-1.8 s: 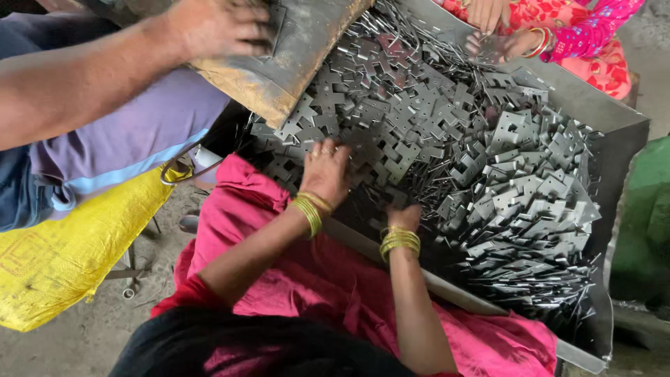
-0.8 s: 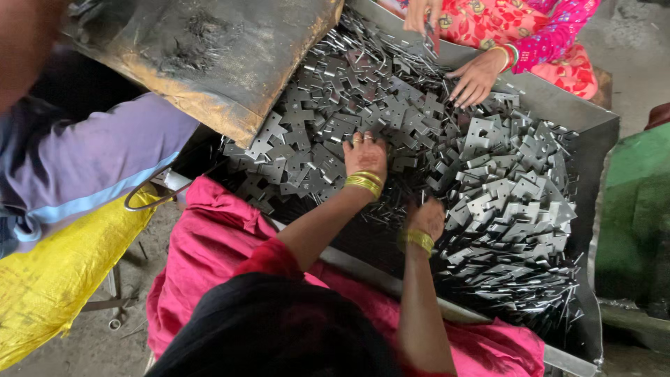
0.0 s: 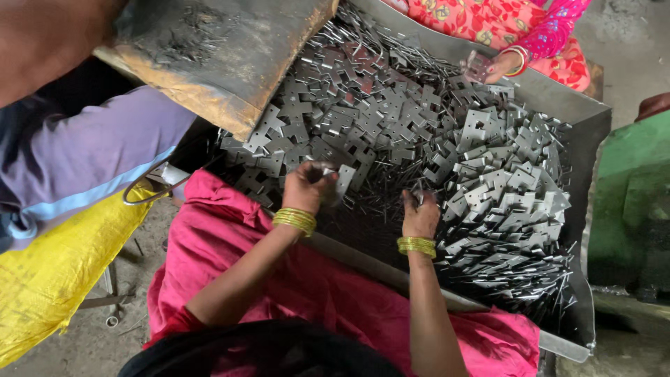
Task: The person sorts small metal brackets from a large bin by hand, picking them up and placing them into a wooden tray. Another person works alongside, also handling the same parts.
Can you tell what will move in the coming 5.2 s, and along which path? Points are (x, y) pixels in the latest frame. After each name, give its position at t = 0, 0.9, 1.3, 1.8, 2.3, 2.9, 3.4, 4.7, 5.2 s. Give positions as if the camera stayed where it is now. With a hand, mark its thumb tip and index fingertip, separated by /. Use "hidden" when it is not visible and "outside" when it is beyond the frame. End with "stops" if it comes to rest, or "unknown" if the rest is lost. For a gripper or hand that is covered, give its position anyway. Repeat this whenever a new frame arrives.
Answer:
steel hinge bracket: (339, 185) (321, 175) (231, 31) (234, 44) (234, 44) hidden hidden hidden hidden
steel hinge bracket: hidden hidden (458, 205) (420, 205) (385, 222) (339, 176) (237, 48) (234, 64) (234, 64)
steel hinge bracket: hidden hidden hidden hidden hidden hidden hidden (324, 171) (367, 194)
left hand: (333, 177)/(332, 171) (322, 169)/(317, 161) (237, 35)/(204, 13) (343, 165)/(346, 149) (368, 227)/(387, 232) (336, 175)/(339, 164) (252, 65)/(217, 27) (312, 151)/(315, 137) (360, 174)/(361, 167)
right hand: (404, 194)/(415, 197) (454, 193)/(493, 192) (485, 197)/(472, 199) (417, 196)/(411, 200) (407, 202)/(384, 196) (469, 202)/(447, 178) (474, 189)/(451, 186) (398, 215)/(398, 201) (397, 199)/(396, 193)

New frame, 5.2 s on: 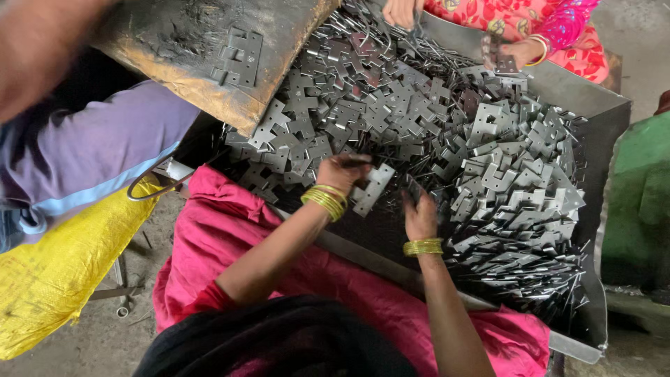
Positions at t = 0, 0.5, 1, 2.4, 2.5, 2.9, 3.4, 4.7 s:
steel hinge bracket: (373, 190) (378, 191) (339, 137) hidden hidden hidden hidden hidden
steel hinge bracket: hidden hidden hidden hidden hidden (342, 157) (316, 159) (285, 74)
steel hinge bracket: hidden hidden hidden hidden hidden (452, 202) (402, 186) hidden
left hand: (366, 169)/(368, 162) (380, 202)/(359, 173) (337, 134)/(326, 128) (315, 184)/(317, 167) (319, 177)/(321, 155) (331, 165)/(336, 154) (305, 150)/(307, 152) (283, 85)/(264, 63)
right hand: (403, 194)/(403, 189) (397, 186)/(380, 186) (441, 208)/(461, 191) (384, 190)/(397, 181) (391, 192)/(395, 182) (446, 183)/(452, 180) (391, 189)/(402, 188) (442, 222)/(435, 216)

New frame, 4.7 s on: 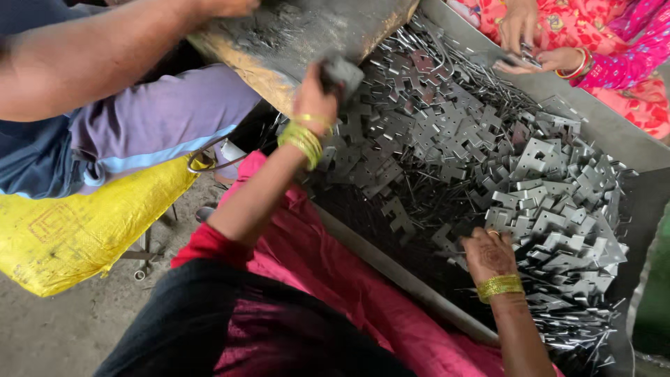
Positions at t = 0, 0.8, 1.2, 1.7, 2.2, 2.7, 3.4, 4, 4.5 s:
steel hinge bracket: (341, 79) (301, 47) hidden hidden hidden hidden hidden hidden hidden
steel hinge bracket: hidden (401, 213) (419, 185) (429, 230) (416, 219) (419, 222) (357, 122) (304, 51) hidden
left hand: (337, 88)/(323, 65) (369, 222)/(365, 195) (363, 188)/(362, 164) (372, 160)/(368, 145) (404, 231)/(399, 193) (400, 245)/(408, 207) (359, 134)/(348, 110) (381, 202)/(380, 193) (351, 197)/(339, 161)
right hand: (469, 250)/(462, 242) (424, 207)/(411, 192) (408, 196)/(422, 193) (434, 220)/(447, 211) (448, 214)/(418, 207) (452, 216)/(429, 197) (455, 238)/(455, 235) (388, 220)/(384, 203) (427, 193)/(432, 197)

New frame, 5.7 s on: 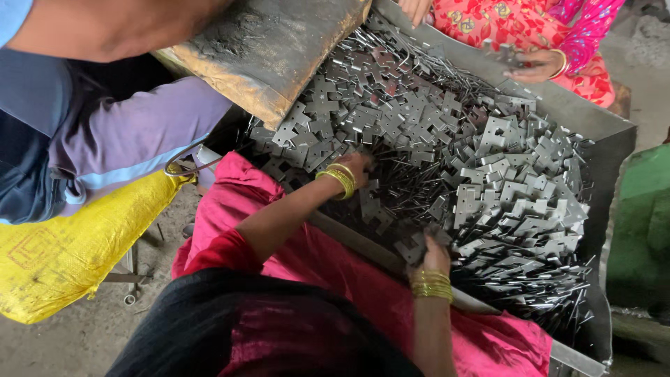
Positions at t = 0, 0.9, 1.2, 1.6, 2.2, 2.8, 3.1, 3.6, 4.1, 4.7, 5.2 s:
steel hinge bracket: (421, 243) (406, 225) (405, 221) (352, 180) (258, 44) (258, 44) (258, 44) (258, 44) hidden hidden hidden
steel hinge bracket: hidden hidden hidden hidden (413, 207) (427, 206) (406, 230) (402, 224) (357, 191) (304, 69) (254, 43)
left hand: (365, 177)/(366, 166) (379, 161)/(380, 151) (406, 210)/(408, 188) (349, 170)/(348, 159) (337, 157)/(347, 151) (357, 171)/(354, 160) (381, 171)/(385, 160) (417, 212)/(425, 204) (353, 190)/(350, 178) (299, 77)/(287, 66) (359, 155)/(364, 150)
right hand: (427, 231)/(425, 225) (410, 216)/(408, 208) (423, 208)/(405, 208) (374, 189)/(381, 194) (413, 197)/(408, 192) (415, 205)/(413, 201) (417, 212)/(408, 207) (427, 210)/(405, 201) (447, 200)/(483, 198) (408, 220)/(408, 202) (399, 203)/(410, 194)

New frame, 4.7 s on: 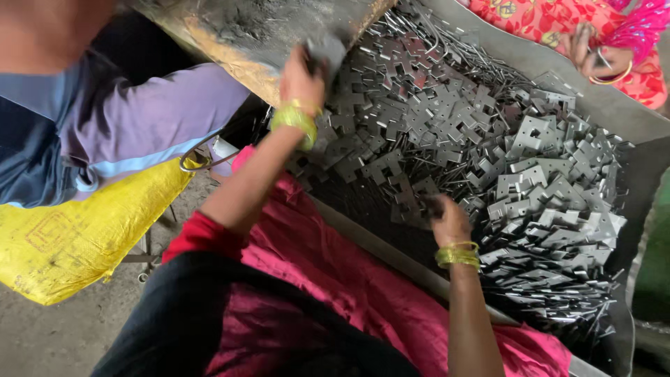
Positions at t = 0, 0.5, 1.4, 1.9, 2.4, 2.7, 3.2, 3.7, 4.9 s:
steel hinge bracket: (327, 54) (274, 24) (274, 24) (274, 24) hidden hidden hidden hidden hidden
steel hinge bracket: hidden hidden (366, 178) (364, 184) (410, 180) (389, 187) (360, 165) (292, 17) hidden
left hand: (321, 63)/(308, 49) (378, 148)/(383, 143) (350, 174)/(352, 160) (353, 192)/(350, 182) (393, 175)/(395, 166) (379, 203)/(374, 186) (354, 178)/(348, 154) (285, 27)/outside (350, 167)/(348, 151)
right hand: (425, 217)/(426, 199) (416, 199)/(428, 190) (474, 185)/(480, 178) (471, 197)/(463, 191) (449, 185)/(447, 180) (424, 180)/(397, 178) (434, 203)/(442, 189) (433, 229)/(427, 216) (432, 195)/(426, 188)

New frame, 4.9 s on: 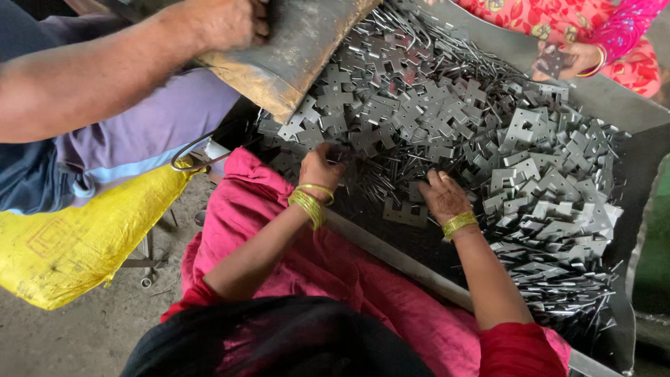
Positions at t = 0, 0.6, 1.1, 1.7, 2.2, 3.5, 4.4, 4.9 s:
steel hinge bracket: hidden hidden (436, 185) (366, 195) (285, 14) hidden hidden hidden
steel hinge bracket: hidden hidden hidden hidden hidden (381, 128) (384, 183) (276, 15)
left hand: (344, 165)/(341, 149) (377, 169)/(373, 165) (369, 116)/(366, 112) (365, 186)/(365, 180) (291, 12)/outside (370, 136)/(374, 129) (385, 171)/(380, 170) (286, 15)/(263, 9)
right hand: (429, 192)/(422, 185) (432, 195)/(430, 188) (432, 190)/(437, 183) (385, 177)/(385, 181) (402, 232)/(401, 208) (454, 180)/(457, 175) (454, 176)/(476, 183) (412, 206)/(412, 193)

